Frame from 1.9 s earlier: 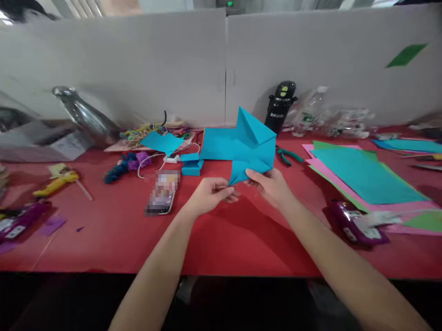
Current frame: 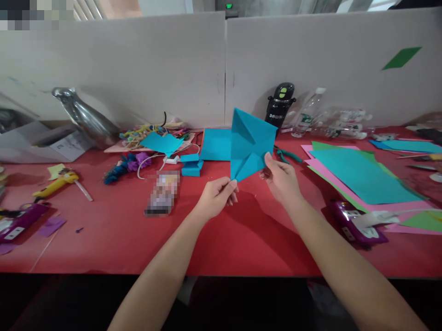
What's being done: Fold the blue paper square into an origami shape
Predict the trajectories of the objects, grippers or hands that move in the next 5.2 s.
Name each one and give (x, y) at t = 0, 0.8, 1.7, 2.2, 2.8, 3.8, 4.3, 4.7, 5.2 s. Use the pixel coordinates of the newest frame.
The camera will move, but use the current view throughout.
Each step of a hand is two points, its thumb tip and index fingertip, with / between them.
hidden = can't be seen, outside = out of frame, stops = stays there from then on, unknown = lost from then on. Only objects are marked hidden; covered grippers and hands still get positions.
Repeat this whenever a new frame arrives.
creased blue origami paper: (251, 144) (246, 146) (253, 151) (249, 153) (240, 148) (264, 148) (251, 151) (253, 149) (242, 158)
left hand: (237, 181)/(237, 193) (235, 181)/(234, 192) (237, 183)/(234, 197) (238, 183)/(237, 196) (233, 180)/(233, 191) (238, 183)/(237, 197) (238, 184)/(236, 198) (229, 175)/(228, 188) (227, 172)/(220, 187)
right hand: (265, 156)/(264, 172) (244, 170)/(247, 182) (234, 181)/(241, 186) (252, 163)/(254, 176) (267, 153)/(257, 164) (237, 179)/(245, 192) (254, 166)/(261, 183) (252, 165)/(254, 178) (234, 180)/(232, 180)

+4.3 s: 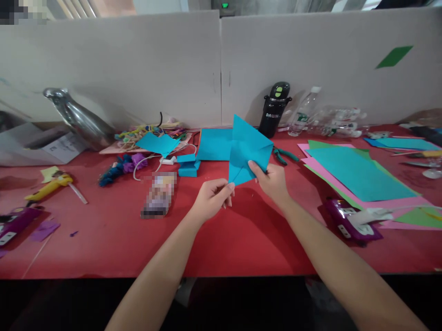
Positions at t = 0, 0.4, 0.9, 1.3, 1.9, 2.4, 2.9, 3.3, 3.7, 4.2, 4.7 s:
creased blue origami paper: (248, 151) (250, 149) (239, 158) (229, 161) (228, 164) (229, 161) (231, 160) (230, 162) (227, 160) (230, 162) (231, 165)
left hand: (235, 184)/(233, 198) (226, 175)/(226, 188) (224, 172)/(217, 188) (223, 175)/(218, 172) (225, 172)/(222, 179) (224, 174)/(219, 178) (234, 180)/(234, 183) (236, 185)/(234, 184) (235, 184)/(232, 186) (221, 170)/(221, 177) (223, 175)/(218, 176)
right hand: (251, 165)/(259, 182) (249, 165)/(252, 178) (232, 181)/(230, 181) (241, 172)/(240, 174) (242, 170)/(242, 177) (244, 169)/(250, 180) (235, 177)/(236, 180) (243, 167)/(244, 183) (256, 159)/(254, 176) (241, 172)/(245, 185) (243, 172)/(249, 181)

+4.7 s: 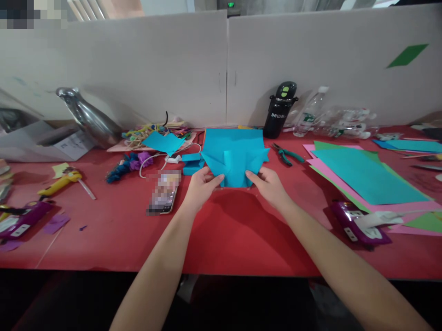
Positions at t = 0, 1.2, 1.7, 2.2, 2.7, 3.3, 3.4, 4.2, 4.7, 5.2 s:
left hand: (227, 174)/(222, 175) (202, 161)/(202, 164) (198, 160)/(199, 163) (214, 164)/(214, 168) (227, 174)/(220, 183) (217, 166)/(211, 178) (215, 166)/(207, 180) (201, 161)/(200, 167) (235, 179)/(234, 182) (238, 181)/(235, 189)
right hand: (247, 172)/(253, 181) (243, 175)/(253, 184) (244, 175)/(256, 185) (246, 173)/(260, 183) (248, 171)/(260, 181) (245, 173)/(260, 183) (245, 173)/(259, 184) (243, 175)/(256, 186) (245, 172)/(247, 179) (241, 174)/(243, 187)

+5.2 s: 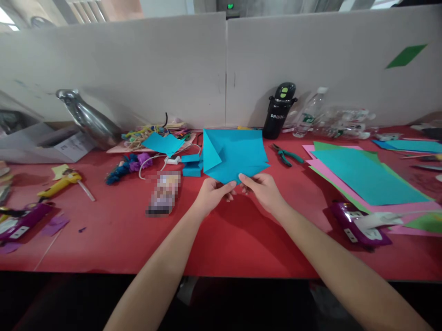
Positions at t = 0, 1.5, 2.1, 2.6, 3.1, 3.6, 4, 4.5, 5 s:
left hand: (237, 182)/(235, 190) (235, 180)/(232, 192) (228, 173)/(228, 184) (230, 176)/(228, 185) (229, 175)/(224, 182) (229, 176)/(227, 175) (225, 175)/(220, 179) (228, 174)/(225, 177) (238, 184)/(236, 186)
right hand: (240, 175)/(243, 188) (253, 165)/(253, 173) (248, 172)/(247, 170) (251, 166)/(248, 174) (245, 176)/(244, 170) (249, 176)/(248, 162) (258, 163)/(256, 160) (240, 179)/(241, 179) (242, 176)/(248, 184)

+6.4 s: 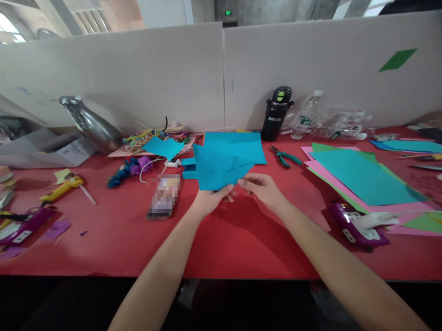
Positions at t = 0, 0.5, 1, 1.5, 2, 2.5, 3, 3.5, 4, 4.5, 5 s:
creased blue origami paper: (220, 168) (224, 165) (227, 162) (218, 163) (223, 163) (228, 162) (228, 162) (227, 162) (232, 166) (235, 163) (238, 163)
left hand: (234, 185)/(234, 190) (236, 187)/(236, 191) (236, 188)/(236, 195) (234, 185)/(234, 190) (236, 186)/(234, 194) (237, 188)/(234, 195) (237, 188)/(234, 196) (235, 188)/(232, 196) (237, 191)/(235, 198) (228, 177)/(224, 180) (217, 170)/(218, 183)
right hand: (239, 181)/(241, 187) (240, 177)/(244, 190) (260, 162)/(259, 173) (241, 178)/(241, 185) (239, 177)/(245, 189) (259, 163)/(260, 174) (262, 162)/(261, 171) (266, 160)/(261, 165) (246, 175)/(251, 183) stops

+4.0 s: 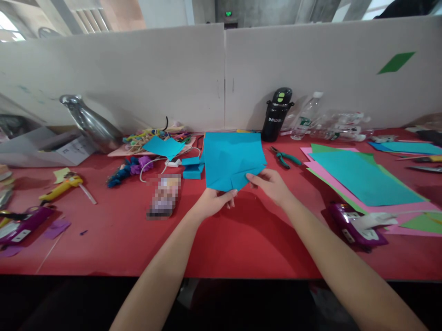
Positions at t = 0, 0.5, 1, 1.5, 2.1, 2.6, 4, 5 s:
creased blue origami paper: (232, 166) (236, 163) (238, 163) (236, 162) (237, 162) (233, 167) (223, 168) (226, 172)
left hand: (238, 191)/(235, 198) (229, 177)/(224, 180) (217, 170)/(218, 183) (216, 171)/(221, 185) (227, 177)/(226, 183) (237, 186)/(229, 186) (233, 186)/(230, 191) (231, 188)/(227, 192)
right hand: (246, 175)/(252, 183) (244, 177)/(250, 186) (245, 177)/(251, 186) (245, 174)/(251, 186) (252, 167)/(254, 174) (249, 168)/(255, 177) (238, 191)/(232, 188) (245, 177)/(243, 165)

